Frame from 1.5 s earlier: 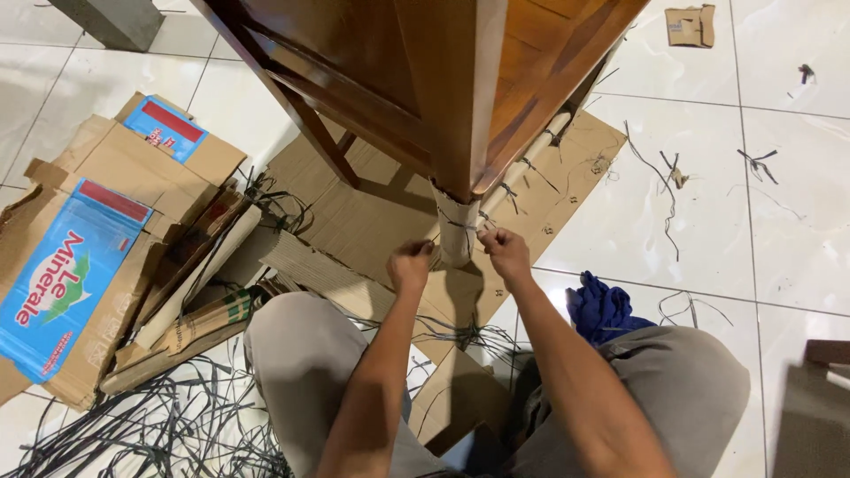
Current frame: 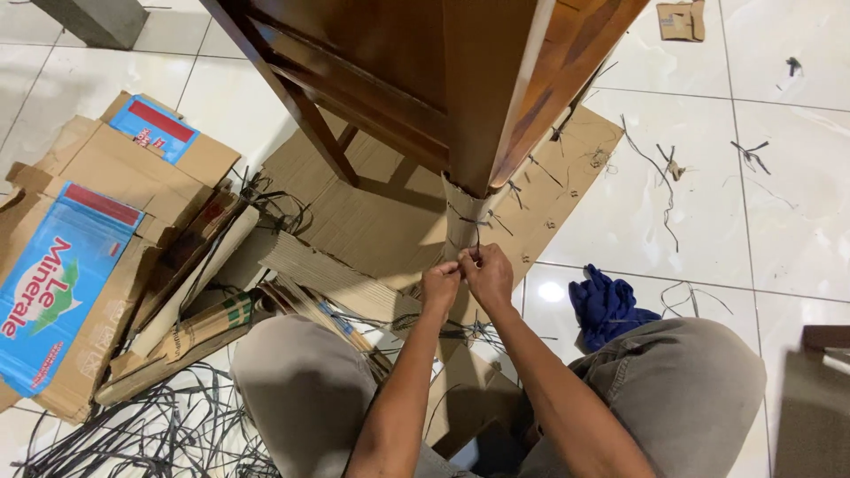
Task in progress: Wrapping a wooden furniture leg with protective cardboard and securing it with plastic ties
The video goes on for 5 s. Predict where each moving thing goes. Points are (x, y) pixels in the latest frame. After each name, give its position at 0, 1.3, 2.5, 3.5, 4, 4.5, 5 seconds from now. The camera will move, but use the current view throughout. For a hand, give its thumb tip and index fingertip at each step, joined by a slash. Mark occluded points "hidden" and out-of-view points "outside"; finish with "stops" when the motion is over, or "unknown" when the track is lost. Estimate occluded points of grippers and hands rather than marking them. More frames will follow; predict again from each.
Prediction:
black plastic tie: (464, 259) (465, 257) (467, 260) (473, 243) stops
left hand: (460, 271)/(460, 263) (459, 254)/(456, 255) (460, 262)/(457, 259) (452, 246)/(446, 248) (467, 249)/(470, 253) (452, 245)/(450, 245) (447, 245)/(445, 245)
right hand: (464, 259)/(467, 260) (468, 258)/(470, 261) (472, 262)/(477, 258) (487, 246)/(491, 243) (488, 245)/(490, 241) (489, 243)/(489, 240) (484, 257)/(484, 257)

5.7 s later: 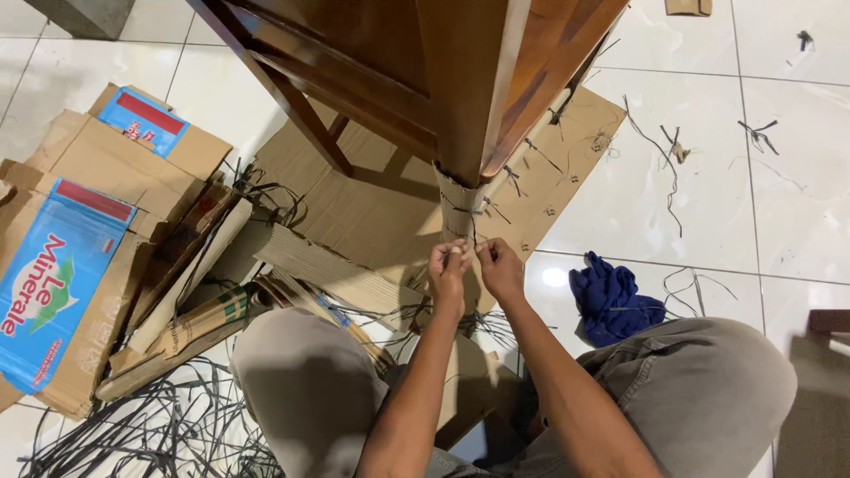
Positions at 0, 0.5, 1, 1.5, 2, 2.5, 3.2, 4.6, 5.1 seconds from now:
right hand: (481, 248)/(480, 253) (473, 255)/(470, 259) (472, 245)/(470, 249) (466, 248)/(464, 249) (471, 249)/(466, 248) (467, 248)/(463, 245) (469, 245)/(473, 242) (469, 247)/(468, 246) (469, 247)/(469, 248)

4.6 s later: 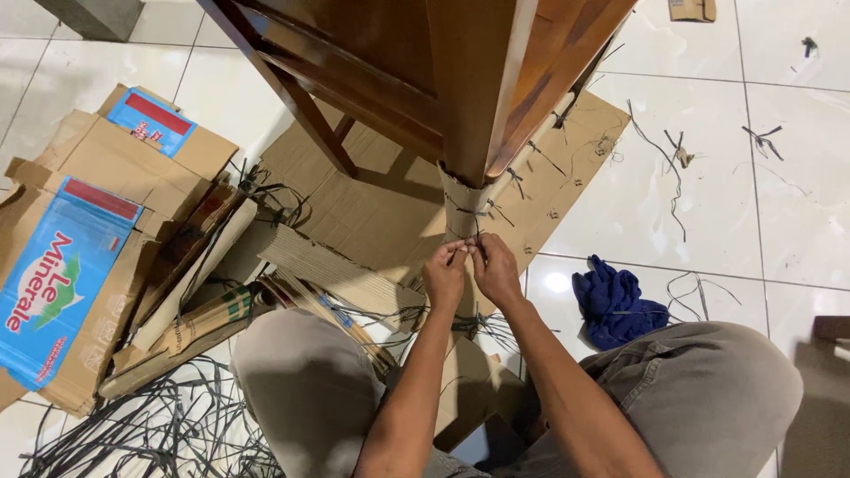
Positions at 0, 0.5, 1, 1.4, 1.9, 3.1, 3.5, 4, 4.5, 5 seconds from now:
black plastic tie: hidden hidden hidden hidden hidden hidden (477, 307) (488, 293) (509, 276) (494, 276)
left hand: (464, 250)/(464, 244) (463, 249)/(464, 244) (459, 246)/(457, 247) (454, 243)/(451, 250) (459, 240)/(456, 246) (462, 272)/(460, 270) (460, 290)/(460, 287) (489, 294)/(490, 290) (479, 293)/(478, 295) (472, 278)/(470, 279)
right hand: (472, 248)/(471, 247) (472, 247)/(472, 248) (477, 250)/(477, 248) (484, 246)/(486, 243) (475, 255)/(478, 258) (513, 282)/(513, 282) (512, 303)/(510, 295) (496, 292)/(496, 295) (549, 260)/(547, 268) (558, 270)/(564, 269)

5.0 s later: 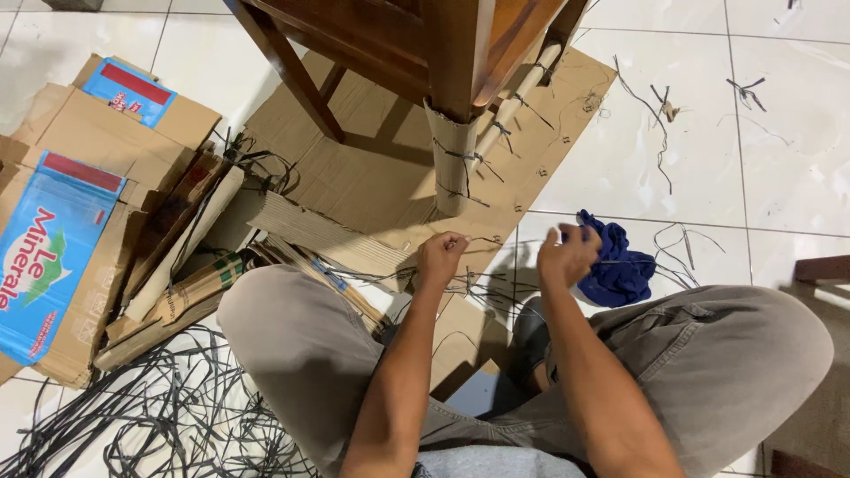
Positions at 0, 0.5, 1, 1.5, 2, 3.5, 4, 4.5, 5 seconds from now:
black plastic tie: (489, 240) (480, 232) (494, 221) (454, 219) (452, 224) stops
left hand: (466, 242)/(465, 244) (460, 231)/(454, 232) (436, 209)/(434, 215) (441, 176)/(427, 185) (433, 196)/(433, 197) (457, 235)/(451, 236) (452, 247)/(452, 240) (446, 231)/(448, 231) (443, 218)/(444, 222)
right hand: (551, 232)/(557, 231) (504, 228)/(504, 239) (548, 231)/(546, 238) (489, 198)/(488, 197) (477, 191)/(474, 193) (460, 246)/(458, 242) (457, 230)/(457, 226) (459, 234)/(454, 232) (458, 232)/(456, 234)

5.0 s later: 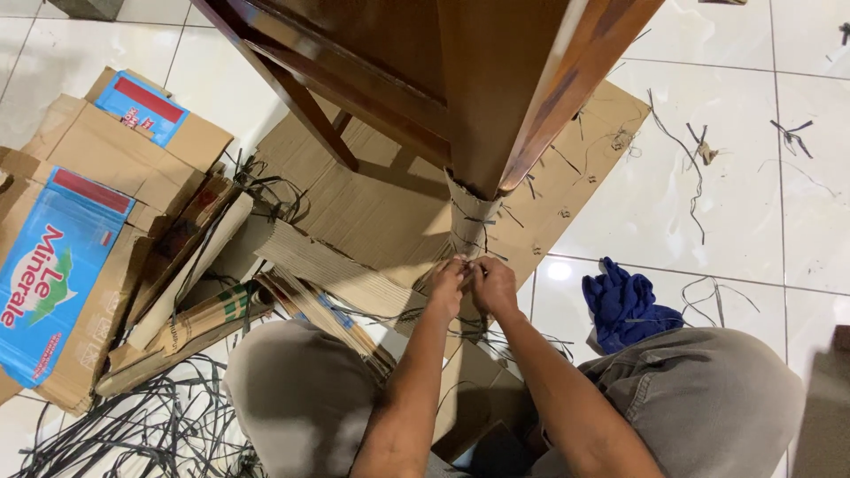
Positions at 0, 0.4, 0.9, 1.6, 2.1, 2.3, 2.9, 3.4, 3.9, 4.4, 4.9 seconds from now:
left hand: (460, 253)/(461, 254) (464, 257)/(470, 254) (456, 269)/(456, 267) (450, 250)/(441, 255) (466, 264)/(461, 263) (468, 265)/(463, 265) (465, 269)/(466, 263) (461, 261)/(462, 260) (451, 259)/(443, 256) (460, 250)/(449, 254) (459, 250)/(459, 254)
right hand: (475, 267)/(473, 268) (478, 266)/(475, 268) (482, 263)/(483, 264) (496, 256)/(501, 257) (483, 277)/(482, 277) (470, 284)/(469, 286) (471, 256)/(471, 255) stops

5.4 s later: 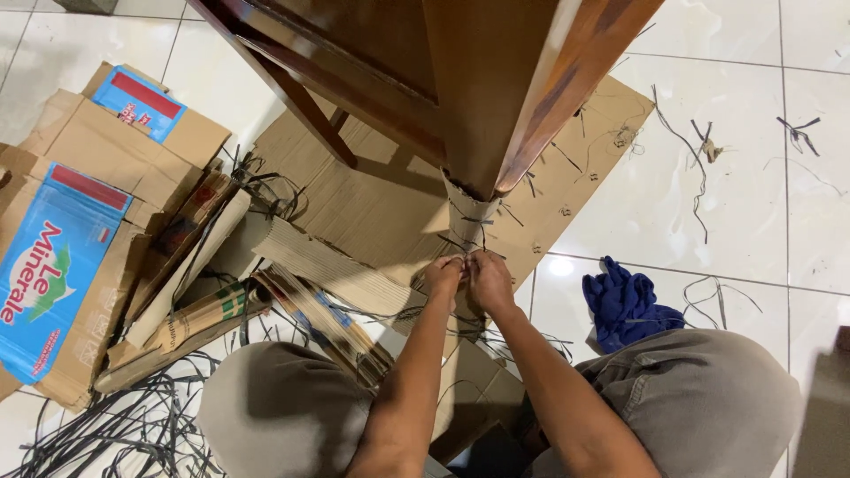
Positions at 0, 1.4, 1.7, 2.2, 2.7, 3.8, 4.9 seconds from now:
left hand: (461, 259)/(461, 260) (452, 256)/(457, 260) (451, 257)/(456, 256) (445, 255)/(450, 251) (447, 254)/(451, 250) (444, 331)/(448, 323) (435, 337)/(435, 322)
right hand: (472, 266)/(471, 263) (475, 263)/(472, 262) (480, 258)/(485, 259) (482, 266)/(484, 268) (484, 268)/(487, 275) (487, 337)/(483, 320) (483, 330)/(482, 321)

